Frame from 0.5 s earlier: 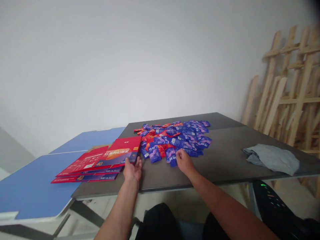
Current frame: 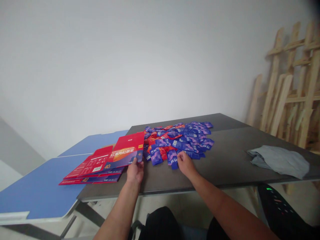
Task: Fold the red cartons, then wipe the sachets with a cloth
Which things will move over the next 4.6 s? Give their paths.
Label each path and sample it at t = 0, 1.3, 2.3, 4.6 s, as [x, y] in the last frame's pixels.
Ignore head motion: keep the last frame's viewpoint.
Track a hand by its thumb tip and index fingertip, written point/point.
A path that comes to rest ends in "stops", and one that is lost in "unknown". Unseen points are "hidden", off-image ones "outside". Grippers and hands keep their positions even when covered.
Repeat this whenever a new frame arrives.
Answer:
red printed carton: [113, 154] [161, 137] [176, 136] [170, 136]
left hand: [137, 158]/[136, 156] [144, 153]/[142, 155] [155, 155]/[151, 150] [149, 146]/[154, 144]
right hand: [178, 157]/[177, 158] [185, 151]/[184, 149] [203, 147]/[204, 144] [195, 157]/[195, 144]

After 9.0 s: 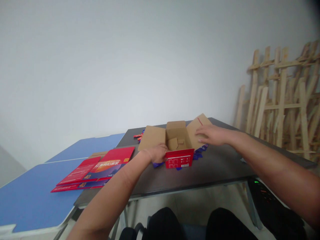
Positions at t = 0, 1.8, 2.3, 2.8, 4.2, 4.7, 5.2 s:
left hand: [167, 160]/[169, 159] [169, 168]/[173, 167] [170, 167]/[173, 164] [169, 166]/[172, 162] [171, 168]/[174, 167] [171, 168]/[175, 167] [171, 168]/[174, 164]
right hand: [198, 141]/[194, 135] [184, 157]/[174, 148] [183, 161]/[172, 151] [180, 160]/[173, 148] [181, 164]/[174, 156] [179, 164]/[175, 157] unknown

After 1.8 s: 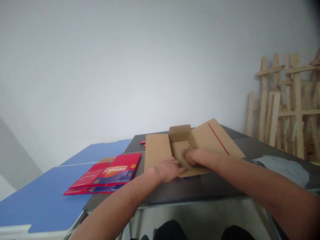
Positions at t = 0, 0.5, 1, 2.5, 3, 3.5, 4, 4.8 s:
left hand: [177, 177]/[180, 175] [177, 176]/[181, 173] [177, 174]/[179, 170] [179, 176]/[182, 176] [178, 177]/[182, 175] [179, 176]/[182, 172] [179, 175]/[182, 172] [178, 162]/[181, 158]
right hand: [191, 165]/[181, 156] [191, 170]/[179, 158] [187, 168]/[180, 155] [189, 173]/[181, 164] [187, 173]/[182, 164] unknown

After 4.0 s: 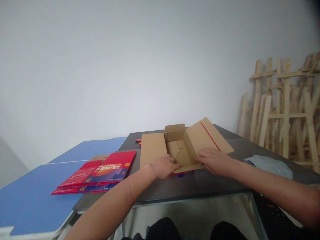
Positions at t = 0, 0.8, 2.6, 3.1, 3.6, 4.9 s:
red printed carton: [180, 148] [182, 143] [188, 117] [187, 118] [186, 120] [192, 121]
left hand: [173, 174]/[177, 171] [173, 161]/[176, 157] unknown
right hand: [204, 163]/[198, 162] [200, 158]/[197, 159] [185, 123]/[186, 123] unknown

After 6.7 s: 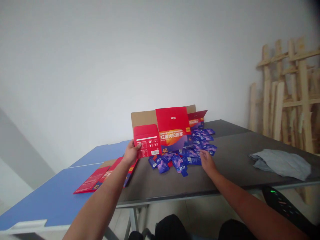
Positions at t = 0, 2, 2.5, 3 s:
red printed carton: [162, 133] [184, 153] [192, 151] [193, 153]
left hand: [143, 143]/[141, 139] [166, 160]/[164, 152] [179, 171]/[173, 156] [183, 173]/[172, 155]
right hand: [200, 153]/[199, 151] [205, 151]/[203, 146] unknown

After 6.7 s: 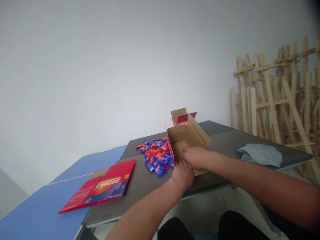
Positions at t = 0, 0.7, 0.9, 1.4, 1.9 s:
red printed carton: [186, 144] [187, 150] [185, 152] [184, 150] [186, 149]
left hand: [190, 173]/[188, 168] [188, 176]/[187, 174] [185, 179]/[184, 177] [179, 175]/[180, 173] [180, 173]/[182, 171]

